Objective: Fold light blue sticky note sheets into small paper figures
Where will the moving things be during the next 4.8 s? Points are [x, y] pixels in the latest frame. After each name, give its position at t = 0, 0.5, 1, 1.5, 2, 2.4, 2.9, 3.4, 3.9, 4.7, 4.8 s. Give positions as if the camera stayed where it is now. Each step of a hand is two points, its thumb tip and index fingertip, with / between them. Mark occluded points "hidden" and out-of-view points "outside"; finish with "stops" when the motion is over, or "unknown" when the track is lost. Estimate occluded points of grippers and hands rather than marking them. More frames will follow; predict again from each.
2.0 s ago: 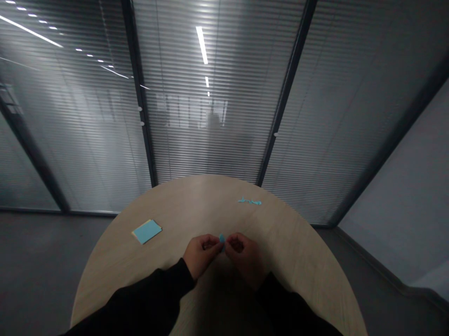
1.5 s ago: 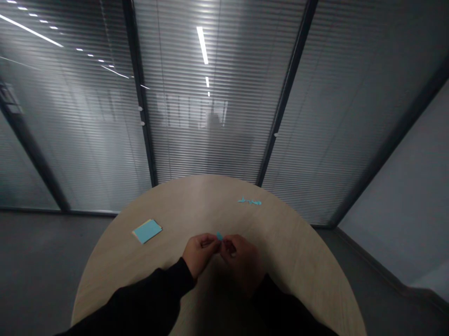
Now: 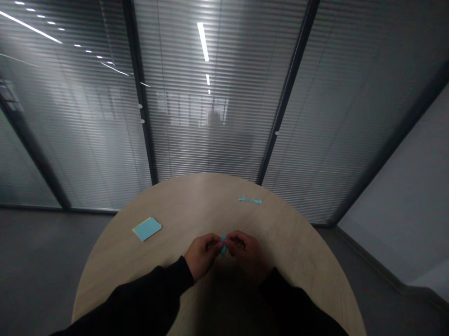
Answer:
left hand: [224, 243]/[223, 249] [223, 240]/[221, 245] [225, 242]/[224, 245] [225, 243]/[223, 247] [228, 246]/[224, 252] [224, 243]/[221, 248] [224, 241]/[221, 244] [224, 240]/[219, 245] [224, 239]/[220, 241] stops

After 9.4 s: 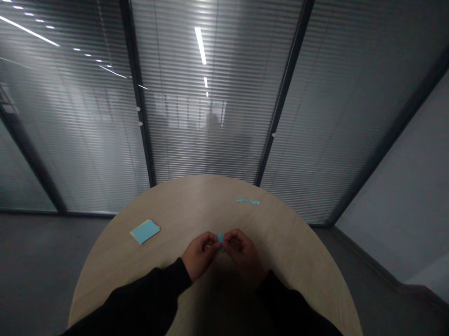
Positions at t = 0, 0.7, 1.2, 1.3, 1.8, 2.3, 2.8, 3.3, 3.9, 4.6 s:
left hand: [222, 244]/[219, 246] [224, 245]/[220, 248] [225, 245]/[222, 250] [224, 245]/[220, 252] [226, 249]/[223, 254] [224, 251]/[220, 256] [225, 248]/[224, 257] [223, 242]/[225, 258] [226, 248]/[224, 255] [221, 245]/[219, 253]

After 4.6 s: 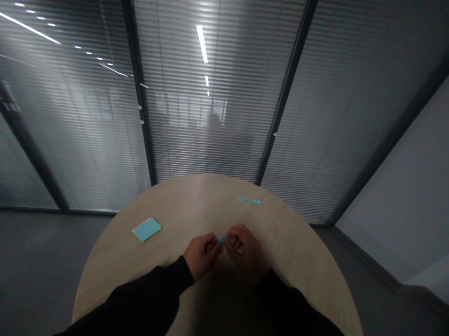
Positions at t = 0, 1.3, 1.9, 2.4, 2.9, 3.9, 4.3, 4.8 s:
folded light blue sticky note: [223, 240] [223, 240] [221, 237] [218, 231] [216, 228] [223, 235] [223, 240] [222, 236]
left hand: [222, 244]/[220, 252] [221, 244]/[220, 252] [219, 242]/[221, 249] [220, 236]/[225, 239] [220, 237]/[224, 237] [221, 240]/[221, 234] [220, 239]/[220, 238] [219, 242]/[220, 239]
right hand: [227, 240]/[227, 239] [226, 242]/[224, 242] [223, 242]/[220, 244] [220, 244]/[215, 239] [223, 243]/[216, 236] [224, 238]/[224, 239] stops

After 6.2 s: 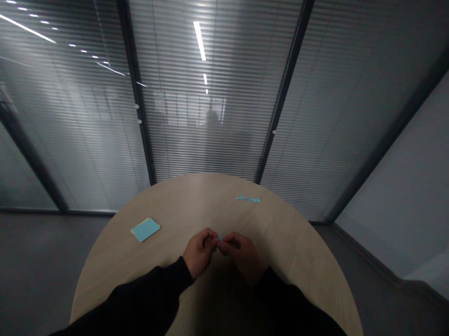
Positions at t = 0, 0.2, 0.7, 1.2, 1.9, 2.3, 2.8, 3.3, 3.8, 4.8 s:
right hand: [219, 242]/[222, 247] [220, 240]/[223, 245] [219, 241]/[220, 243] [222, 238]/[224, 236] [225, 238]/[224, 234] [225, 238]/[225, 240] [224, 239]/[221, 243] [222, 242]/[216, 239] [221, 239]/[223, 239] [221, 240]/[221, 237]

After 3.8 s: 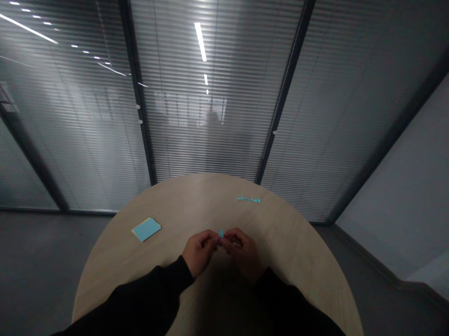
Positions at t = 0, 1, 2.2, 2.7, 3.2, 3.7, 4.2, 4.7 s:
right hand: [222, 239]/[223, 239] [222, 240]/[222, 237] [225, 241]/[223, 241] [224, 241]/[223, 244] [224, 242]/[218, 238] [223, 243]/[215, 234] [226, 234]/[224, 236] [223, 237]/[223, 242]

